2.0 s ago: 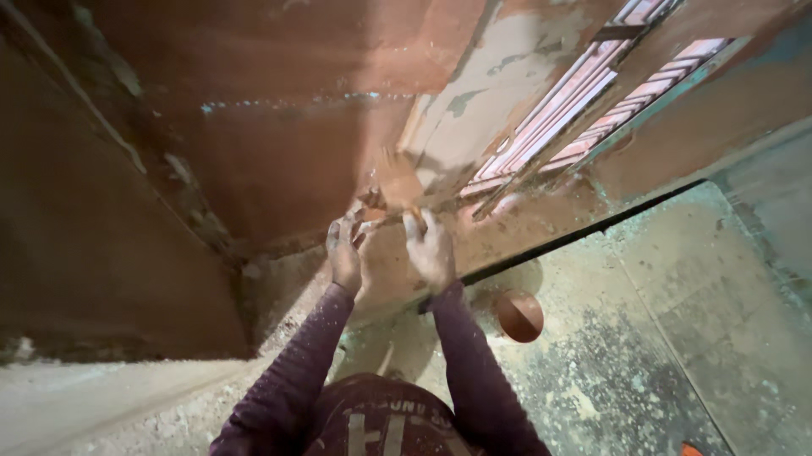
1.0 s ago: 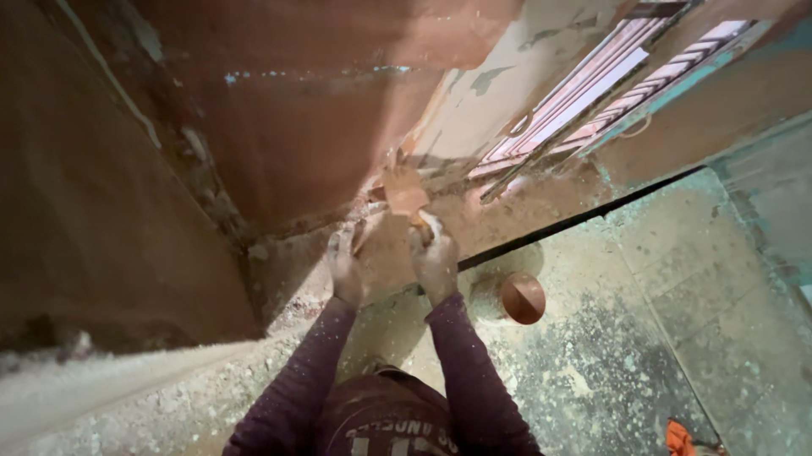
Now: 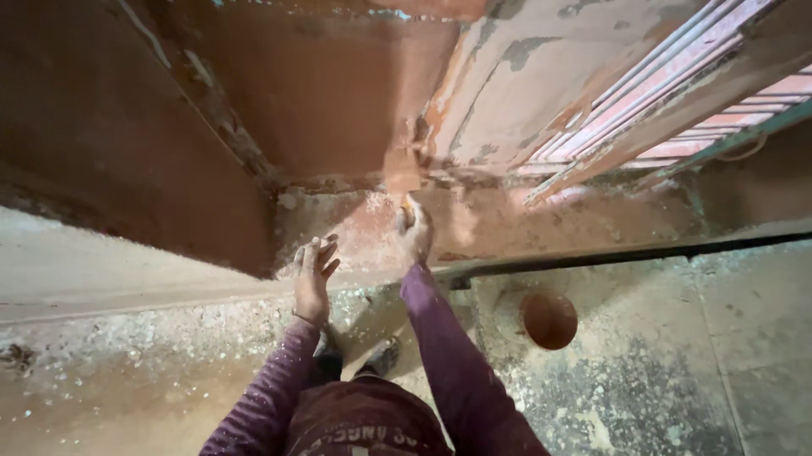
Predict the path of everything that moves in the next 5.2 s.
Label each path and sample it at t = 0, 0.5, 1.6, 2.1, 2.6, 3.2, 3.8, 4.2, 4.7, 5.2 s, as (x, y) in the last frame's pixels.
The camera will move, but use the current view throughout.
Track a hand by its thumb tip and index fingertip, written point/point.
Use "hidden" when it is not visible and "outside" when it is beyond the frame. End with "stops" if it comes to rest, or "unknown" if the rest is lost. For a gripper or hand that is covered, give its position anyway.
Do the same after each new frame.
wide paintbrush with orange handle: (403, 179) (409, 176) (329, 222) (315, 227) (305, 228) (311, 224) (309, 214) (309, 193) (294, 105) (281, 70)
left hand: (313, 245)/(322, 241) (328, 201)/(337, 199) (301, 208)/(306, 200) (301, 222)/(305, 213) (314, 232)/(317, 219) (295, 214)/(292, 207) (292, 229)/(286, 211) (299, 233)/(288, 207) (301, 229)/(303, 217) (308, 233)/(313, 230)
right hand: (403, 211)/(411, 198) (405, 206)/(414, 192) (338, 220)/(341, 208) (338, 221)/(330, 220) (327, 224)/(307, 219) (292, 223)/(291, 204) (300, 217)/(301, 207) (303, 221)/(307, 199) (308, 202)/(312, 176) (301, 188)/(303, 166)

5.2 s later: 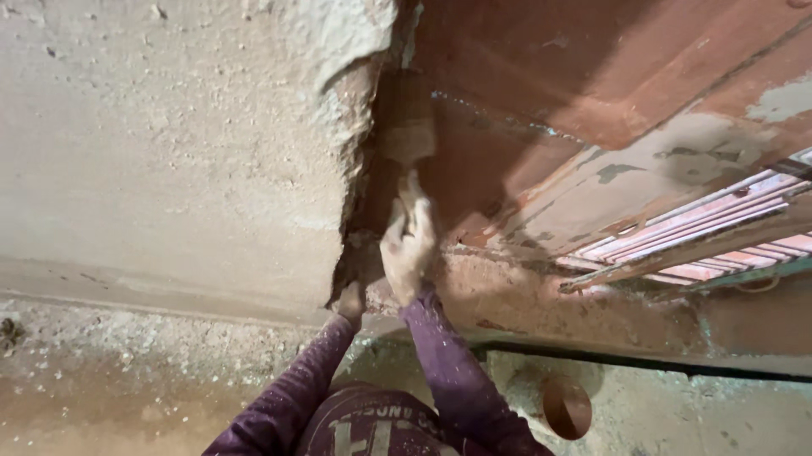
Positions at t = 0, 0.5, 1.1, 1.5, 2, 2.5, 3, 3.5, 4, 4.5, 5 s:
wide paintbrush with orange handle: (407, 139) (414, 131) (404, 167) (393, 202) (384, 232) (356, 267) (373, 246) (382, 237) (411, 205) (460, 169) (470, 194)
left hand: (368, 274)/(372, 272) (358, 272)/(367, 276) (367, 272)/(373, 271) (365, 271)/(365, 262) (369, 283)/(361, 270) (359, 290)/(347, 293) (376, 284)/(368, 268) (385, 284)/(376, 281) (390, 294)/(382, 286) (384, 287)/(373, 281) (396, 254)/(388, 240)
right hand: (392, 235)/(399, 217) (395, 226)/(402, 205) (383, 232)/(389, 210) (370, 245)/(377, 221) (372, 253)/(380, 226) (347, 262)/(356, 231) (374, 252)/(392, 226) (392, 237)/(401, 218) (399, 250)/(423, 221) (430, 238)/(452, 217) (446, 252)/(463, 233)

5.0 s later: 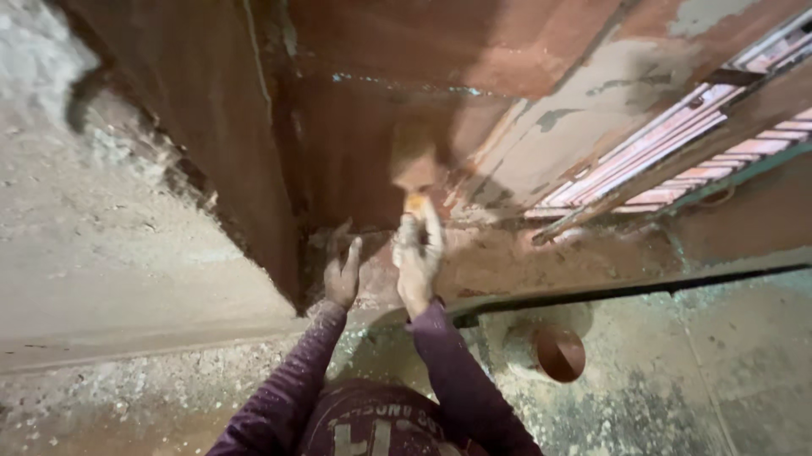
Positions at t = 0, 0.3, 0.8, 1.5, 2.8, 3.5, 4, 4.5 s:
wide paintbrush with orange handle: (415, 168) (419, 188) (420, 207) (516, 160) (450, 246) (463, 210) (455, 212) (441, 234)
left hand: (355, 246)/(346, 233) (358, 238)/(356, 226) (369, 231)/(366, 213) (388, 232)/(387, 216) (386, 241)/(384, 226) (394, 250)/(392, 233) (396, 249)/(391, 235) (404, 242)/(397, 228)
right hand: (404, 234)/(417, 210) (414, 234)/(426, 211) (422, 225)/(434, 204) (478, 231)/(492, 210) (463, 240)/(475, 226) (471, 229)/(479, 222) (460, 239)/(467, 218) (452, 254)/(456, 249)

